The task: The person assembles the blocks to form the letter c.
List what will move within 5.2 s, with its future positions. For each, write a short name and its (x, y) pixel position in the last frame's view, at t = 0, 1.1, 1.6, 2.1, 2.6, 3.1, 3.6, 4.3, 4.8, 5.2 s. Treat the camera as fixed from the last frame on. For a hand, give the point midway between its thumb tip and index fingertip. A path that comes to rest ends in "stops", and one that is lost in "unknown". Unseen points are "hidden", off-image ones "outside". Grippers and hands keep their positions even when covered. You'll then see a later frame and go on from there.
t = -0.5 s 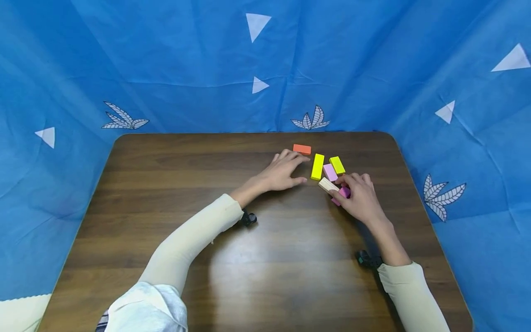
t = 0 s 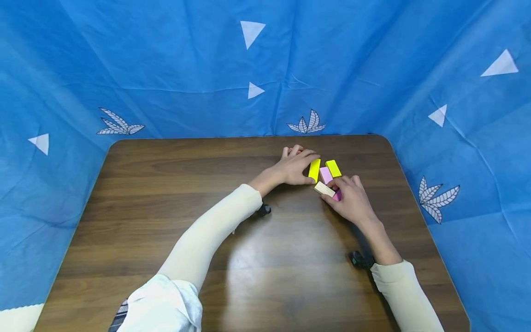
long yellow block: (314, 171) (315, 170) (299, 172) (276, 175) (248, 178) (230, 186) stops
cream block: (324, 190) (326, 188) (315, 184) (302, 178) (290, 175) (273, 172) (259, 167) (245, 166) (239, 166) (238, 166)
left hand: (318, 169) (319, 171) (304, 172) (280, 175) (251, 179) (233, 187) (232, 189) stops
right hand: (327, 193) (329, 191) (319, 187) (303, 180) (291, 176) (275, 173) (260, 168) (245, 165) (239, 165) (239, 164)

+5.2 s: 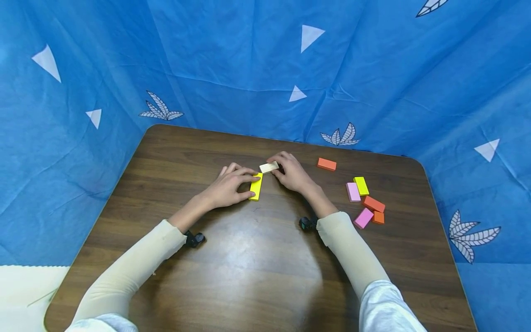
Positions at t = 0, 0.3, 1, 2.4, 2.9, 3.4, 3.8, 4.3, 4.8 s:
orange block: (327, 164) (327, 164) (328, 165) (323, 164) (319, 165) (315, 165) (310, 165) (306, 165) (300, 165)
right hand: (269, 165) (284, 162) (330, 163) (329, 165) (325, 165) (320, 165) (315, 165) (311, 165) (305, 164)

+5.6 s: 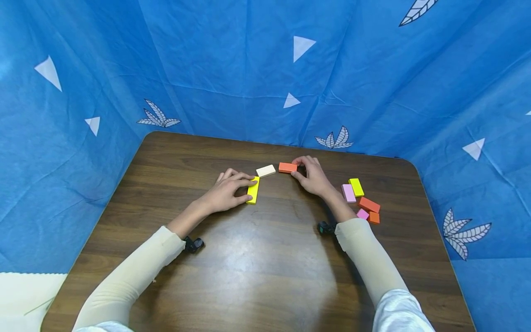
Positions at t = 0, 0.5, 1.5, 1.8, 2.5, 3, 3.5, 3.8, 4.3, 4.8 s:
right hand: (293, 168) (291, 168) (289, 169) (295, 169) (337, 181) (352, 195) (350, 200) (350, 199) (349, 198) (345, 192)

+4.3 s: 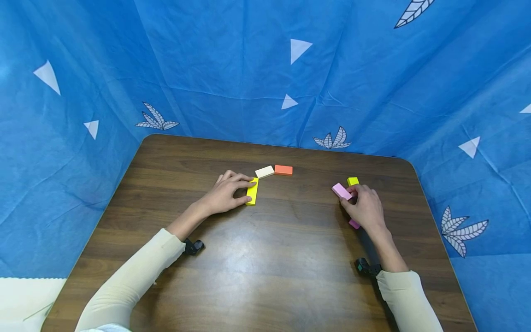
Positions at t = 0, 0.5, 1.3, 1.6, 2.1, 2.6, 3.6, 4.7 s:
light pink block: (342, 192) (338, 188) (331, 184) (327, 184) (320, 181) (317, 178) (307, 176) (302, 174)
right hand: (348, 198) (343, 192) (336, 188) (333, 186) (325, 184) (322, 181) (312, 178) (307, 176)

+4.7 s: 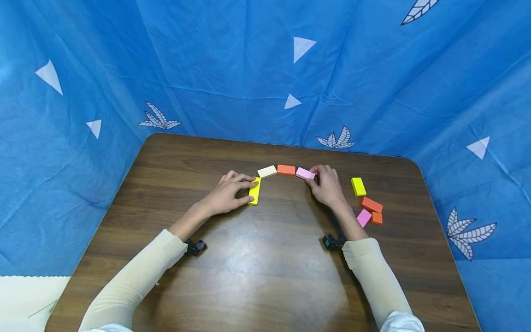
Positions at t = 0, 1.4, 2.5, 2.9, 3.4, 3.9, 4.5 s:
short yellow block: (358, 187) (358, 187) (358, 186) (358, 186) (357, 185) (353, 185) (345, 186)
right hand: (310, 176) (320, 175) (363, 188) (363, 189) (362, 189) (357, 189) (349, 189)

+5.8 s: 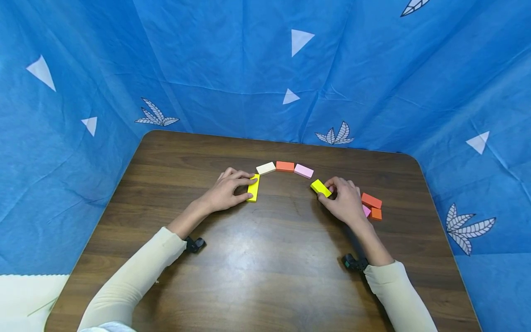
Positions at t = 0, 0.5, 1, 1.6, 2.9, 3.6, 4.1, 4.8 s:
short yellow block: (321, 189) (308, 194) (294, 199) (280, 203) (259, 211) stops
right hand: (324, 193) (309, 197) (296, 203) (282, 206) (259, 217) (257, 216) (266, 212) (316, 206)

